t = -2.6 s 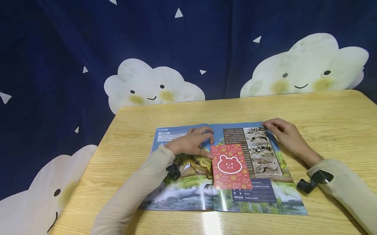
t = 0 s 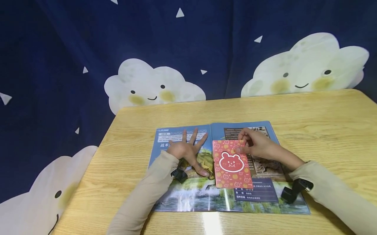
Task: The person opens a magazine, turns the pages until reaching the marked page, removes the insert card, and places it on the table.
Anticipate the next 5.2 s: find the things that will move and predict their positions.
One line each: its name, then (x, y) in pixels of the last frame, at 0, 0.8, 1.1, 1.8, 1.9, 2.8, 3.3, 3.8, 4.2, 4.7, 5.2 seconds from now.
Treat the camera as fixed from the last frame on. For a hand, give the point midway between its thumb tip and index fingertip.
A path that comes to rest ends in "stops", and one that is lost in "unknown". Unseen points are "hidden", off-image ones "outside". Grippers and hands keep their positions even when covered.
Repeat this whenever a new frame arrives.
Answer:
red card with bear face: (232, 163) (235, 158) (237, 157) (240, 156) (241, 156) (257, 152) (264, 152) (271, 149) (282, 148) (301, 149) (318, 151)
right hand: (239, 146) (241, 139) (242, 138) (245, 137) (246, 137) (261, 132) (268, 132) (275, 128) (286, 128) (303, 128) (320, 129)

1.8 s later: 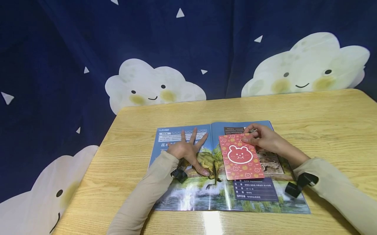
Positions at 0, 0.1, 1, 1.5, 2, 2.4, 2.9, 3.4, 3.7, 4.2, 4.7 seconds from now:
red card with bear face: (240, 156) (241, 156) (257, 152) (264, 151) (272, 149) (282, 148) (301, 149) (319, 151) (327, 153) stops
right hand: (245, 136) (246, 136) (261, 131) (268, 132) (275, 128) (286, 128) (304, 128) (321, 129) (328, 130) (331, 130) (335, 129)

